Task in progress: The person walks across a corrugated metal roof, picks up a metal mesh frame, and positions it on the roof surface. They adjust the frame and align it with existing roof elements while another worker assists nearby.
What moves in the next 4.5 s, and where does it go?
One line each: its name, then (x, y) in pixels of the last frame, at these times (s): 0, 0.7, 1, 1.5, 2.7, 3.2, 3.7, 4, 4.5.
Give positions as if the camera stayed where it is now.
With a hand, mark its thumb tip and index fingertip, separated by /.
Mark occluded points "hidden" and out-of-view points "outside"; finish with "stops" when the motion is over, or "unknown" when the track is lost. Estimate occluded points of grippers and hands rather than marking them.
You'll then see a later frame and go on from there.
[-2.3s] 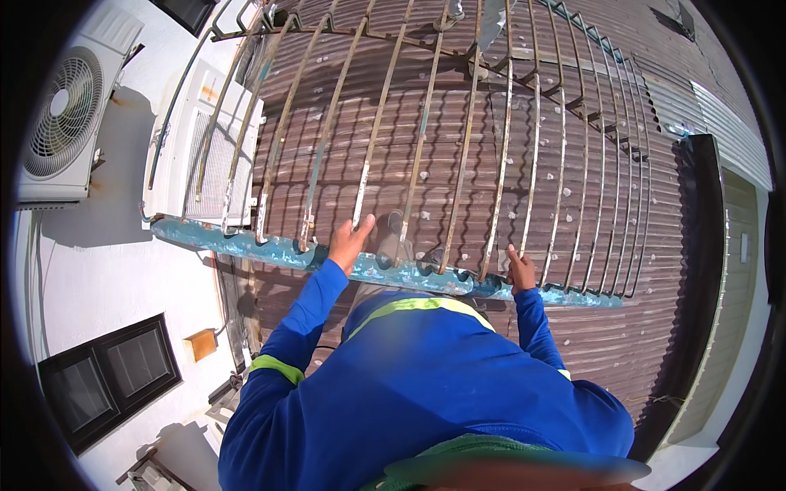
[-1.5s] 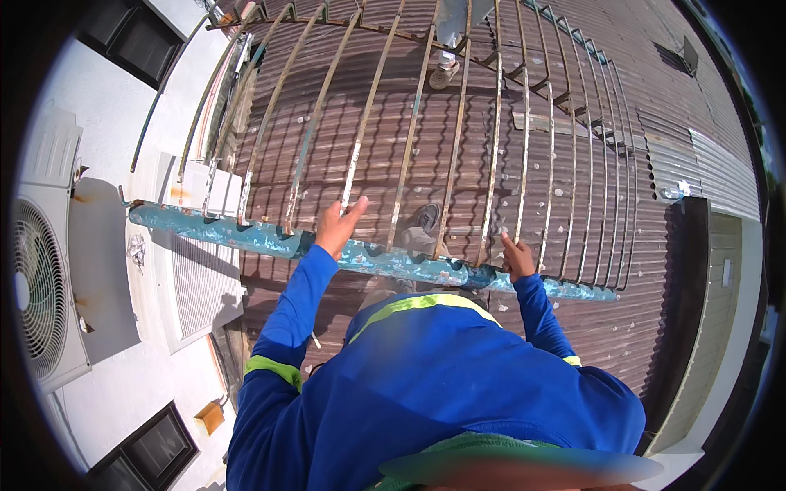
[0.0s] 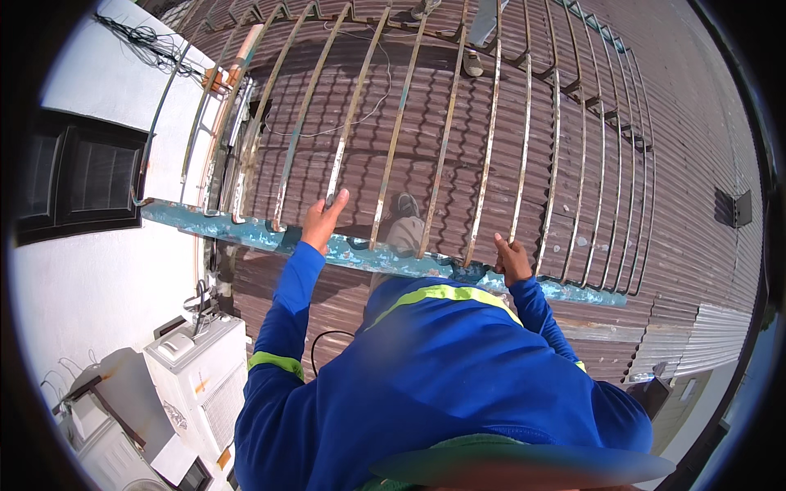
rusty metal bar grille with teal pipe edge: (445, 39) outside outside outside outside outside hidden hidden hidden
left hand: (346, 193)/(340, 206) (426, 15)/(414, 37) outside/(412, 5) outside outside outside outside outside unknown
right hand: (497, 234)/(502, 247) (539, 70)/(548, 81) (532, 36)/(538, 45) outside/(539, 4) outside outside outside outside outside

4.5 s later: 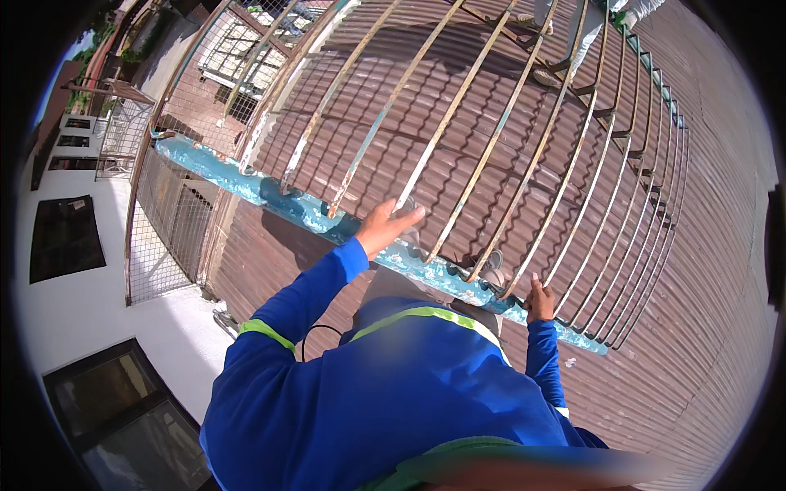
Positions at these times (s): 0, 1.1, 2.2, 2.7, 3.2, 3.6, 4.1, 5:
rusty metal bar grille with teal pipe edge: (540, 68) (478, 4) (485, 14) (459, 18) outside outside outside outside
left hand: (425, 210)/(415, 210) (434, 116)/(426, 124) (425, 110)/(414, 117) (362, 110)/(356, 117) (381, 124)/(375, 94) (464, 121)/(460, 129) (455, 106)/(445, 116) (430, 94)/(422, 86)
right hand: (536, 272)/(537, 285) (541, 176)/(544, 188) (519, 179)/(521, 190) (460, 168)/(464, 177) (440, 149)/(444, 158) (431, 149)/(436, 142) (515, 159)/(522, 165) (518, 143)/(523, 153)

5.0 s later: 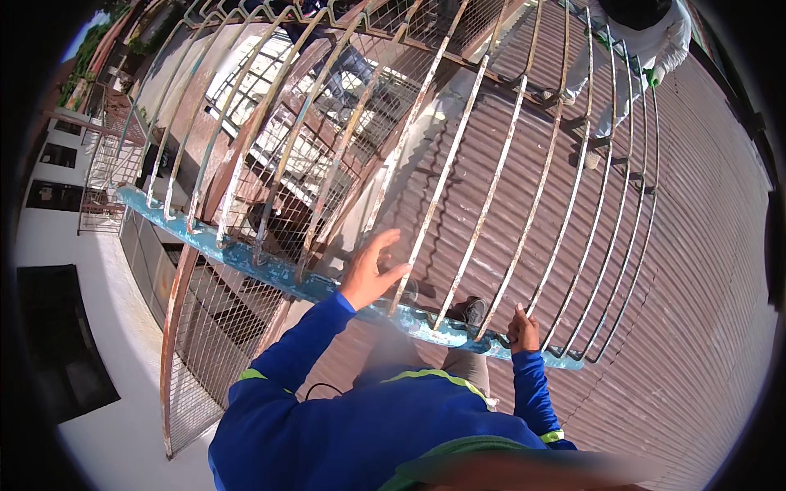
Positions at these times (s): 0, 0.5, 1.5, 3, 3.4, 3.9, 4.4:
rusty metal bar grille with teal pipe edge: (399, 47) (349, 72) (390, 101) (510, 214) (529, 310) (543, 445) (562, 487)
left hand: (401, 260)/(390, 239) (316, 250)/(310, 249) (268, 214)/(266, 216) (448, 312)/(453, 312) (419, 306)/(427, 302) (503, 430)/(487, 409) (588, 464)/(585, 437)
right hand: (517, 305)/(522, 319) (525, 305)/(529, 321) (503, 326)/(507, 342) (630, 396)/(625, 373) (632, 411)/(632, 391) (621, 425)/(614, 427) (639, 453)/(627, 460)

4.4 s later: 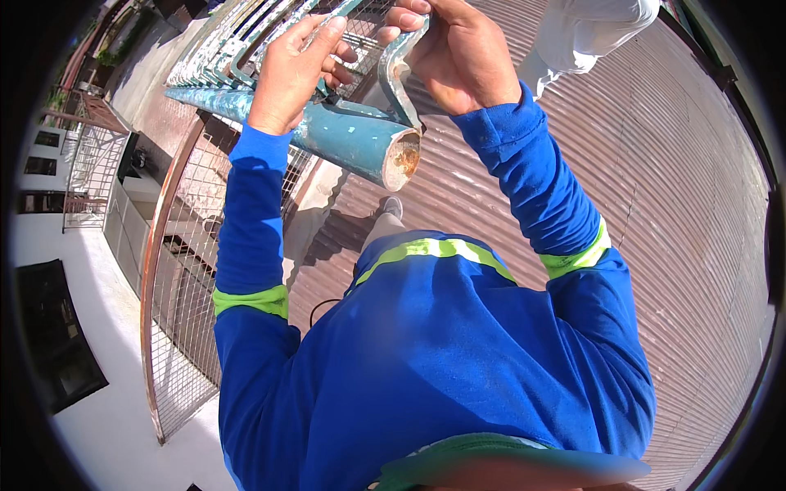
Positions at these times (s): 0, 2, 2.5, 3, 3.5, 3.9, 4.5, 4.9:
rusty metal bar grille with teal pipe edge: (282, 18) (249, 16) outside outside (232, 2) (213, 15) (228, 26) (227, 28)
left hand: (349, 20)/(343, 14) (129, 51)/(138, 54) (235, 71)/(235, 75) (173, 119)/(172, 123) (183, 138)/(181, 147) (177, 139)/(175, 147) (165, 141)/(154, 143) (167, 138)/(153, 139)

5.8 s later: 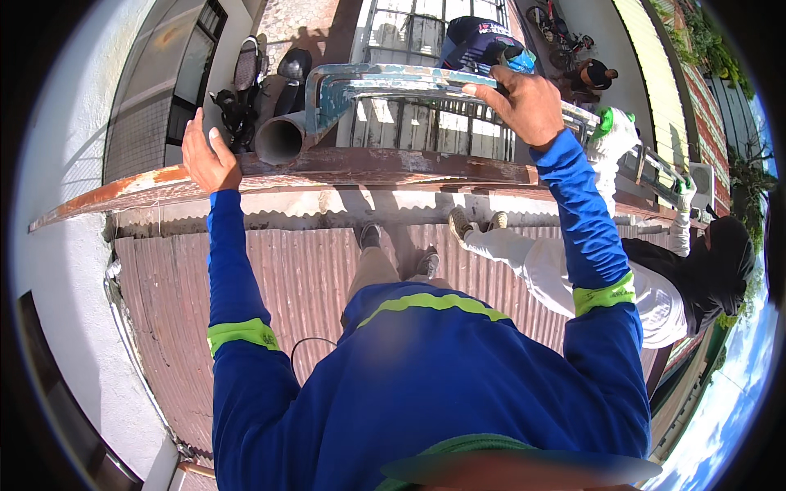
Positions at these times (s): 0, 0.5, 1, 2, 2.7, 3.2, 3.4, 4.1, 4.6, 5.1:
rusty metal bar grille with teal pipe edge: (454, 86) (453, 75) (538, 84) (534, 108) (539, 106) (554, 92) (546, 87) (532, 81) (542, 98) (520, 81)
left hand: (214, 128)/(200, 108) (213, 135)/(204, 116) (205, 137)/(196, 123) (417, 90)/(407, 68) (448, 88)/(417, 83) (457, 105)/(416, 86) (444, 111)/(407, 89) (447, 115)/(410, 90) (456, 93)/(428, 72) (426, 79)/(380, 58)
right hand: (463, 93)/(490, 84) (479, 106)/(512, 94) (460, 96)/(475, 88) (653, 201)/(680, 165) (503, 158)/(508, 157) (498, 157)/(506, 153) (494, 157)/(503, 151) (489, 158)/(495, 156) (500, 150)/(507, 155) (517, 147)/(524, 145)

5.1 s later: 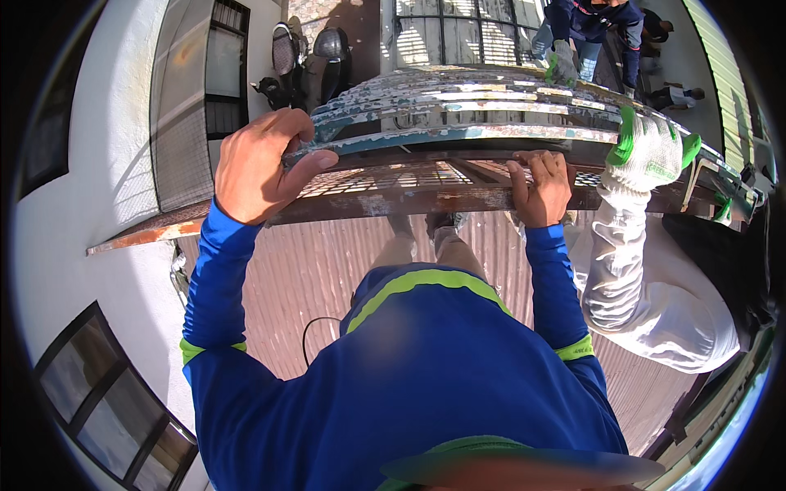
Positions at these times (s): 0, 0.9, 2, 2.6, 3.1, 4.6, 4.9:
rusty metal bar grille with teal pipe edge: (473, 104) (486, 89) (541, 117) (540, 104) (483, 123) (410, 111) (448, 109)
left hand: (337, 155)/(295, 139) (345, 175)/(304, 134) (325, 151)/(288, 146) (325, 138)/(297, 130) (338, 136)/(314, 124) (219, 173)/(210, 173) (220, 178)/(212, 177)
right hand: (508, 163)/(519, 157) (502, 180)/(518, 170) (489, 164)/(506, 166) (490, 156)/(507, 157) (466, 164)/(491, 141) (435, 119)/(474, 98) (439, 113)/(486, 94)

